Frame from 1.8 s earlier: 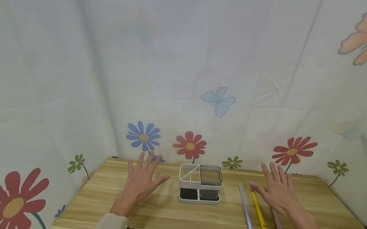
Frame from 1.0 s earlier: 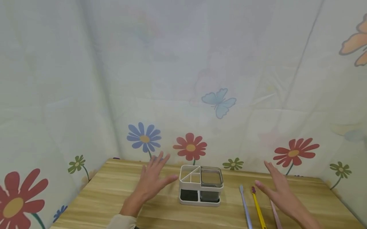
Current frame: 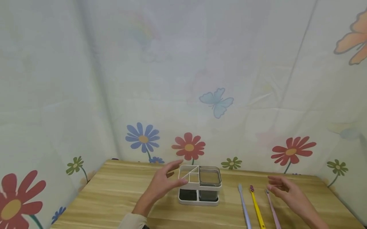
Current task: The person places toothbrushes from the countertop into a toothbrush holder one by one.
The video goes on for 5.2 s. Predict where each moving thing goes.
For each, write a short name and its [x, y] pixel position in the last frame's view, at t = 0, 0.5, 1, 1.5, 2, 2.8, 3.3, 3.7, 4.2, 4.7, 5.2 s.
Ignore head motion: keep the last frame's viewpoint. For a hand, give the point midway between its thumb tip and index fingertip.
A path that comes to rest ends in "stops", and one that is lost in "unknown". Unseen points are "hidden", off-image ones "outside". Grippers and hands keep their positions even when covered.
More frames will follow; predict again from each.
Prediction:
pink toothbrush: [274, 212] [274, 212] [274, 212] [275, 215] [280, 215] [274, 201] [261, 179] [241, 169] [219, 161] [206, 156] [200, 162]
right hand: [261, 179] [262, 184] [263, 190] [261, 196] [264, 199] [264, 183] [255, 163] [237, 155] [217, 148] [205, 145] [197, 152]

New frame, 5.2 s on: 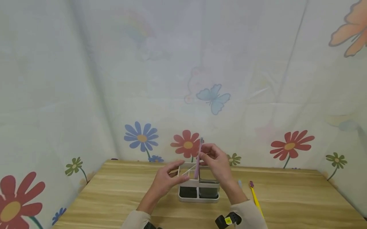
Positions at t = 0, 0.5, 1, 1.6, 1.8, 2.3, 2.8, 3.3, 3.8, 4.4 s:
pink toothbrush: [198, 159] [197, 169] [196, 172] stops
right hand: [196, 150] [193, 156] [191, 160] [191, 162] [192, 161] [194, 159] [213, 156] [233, 162] [246, 174] [250, 187]

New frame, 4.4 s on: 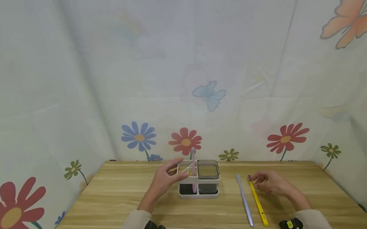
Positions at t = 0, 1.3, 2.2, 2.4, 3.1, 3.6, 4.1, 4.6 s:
yellow toothbrush: [257, 200] [256, 199] [257, 184] [256, 182] [239, 167] [223, 159] [207, 156] [203, 155]
right hand: [248, 181] [243, 185] [247, 168] [246, 166] [232, 153] [220, 146] [207, 144] [205, 143]

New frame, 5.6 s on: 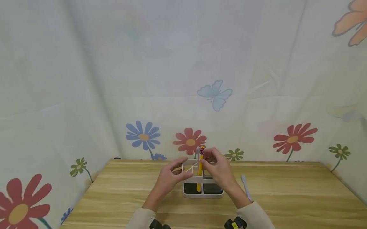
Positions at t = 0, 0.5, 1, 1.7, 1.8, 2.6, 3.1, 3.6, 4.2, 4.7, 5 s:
light blue toothbrush: [248, 195] [248, 195] [248, 195] [248, 195] [248, 195] [248, 195] [248, 195] [248, 195] [248, 195] [248, 195] [251, 203]
right hand: [197, 156] [197, 159] [197, 160] [197, 160] [198, 159] [211, 153] [226, 155] [236, 163] [240, 172] [239, 181] [239, 187]

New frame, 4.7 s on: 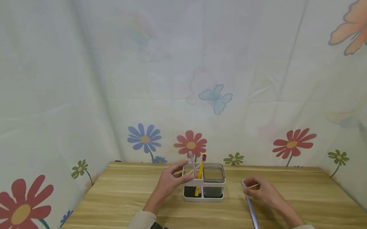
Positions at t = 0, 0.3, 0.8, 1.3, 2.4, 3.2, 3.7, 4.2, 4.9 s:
light blue toothbrush: [250, 205] [251, 206] [253, 206] [255, 205] [251, 184] [233, 161] [225, 155] [219, 153] [213, 154]
right hand: [239, 185] [238, 190] [239, 191] [240, 191] [242, 173] [232, 156] [224, 151] [220, 149] [212, 151]

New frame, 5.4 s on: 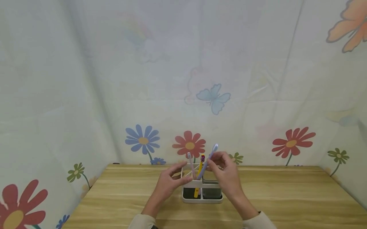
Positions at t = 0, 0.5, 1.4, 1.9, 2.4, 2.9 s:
light blue toothbrush: [206, 163] [202, 171] [201, 176] stops
right hand: [204, 158] [201, 163] [197, 168] stops

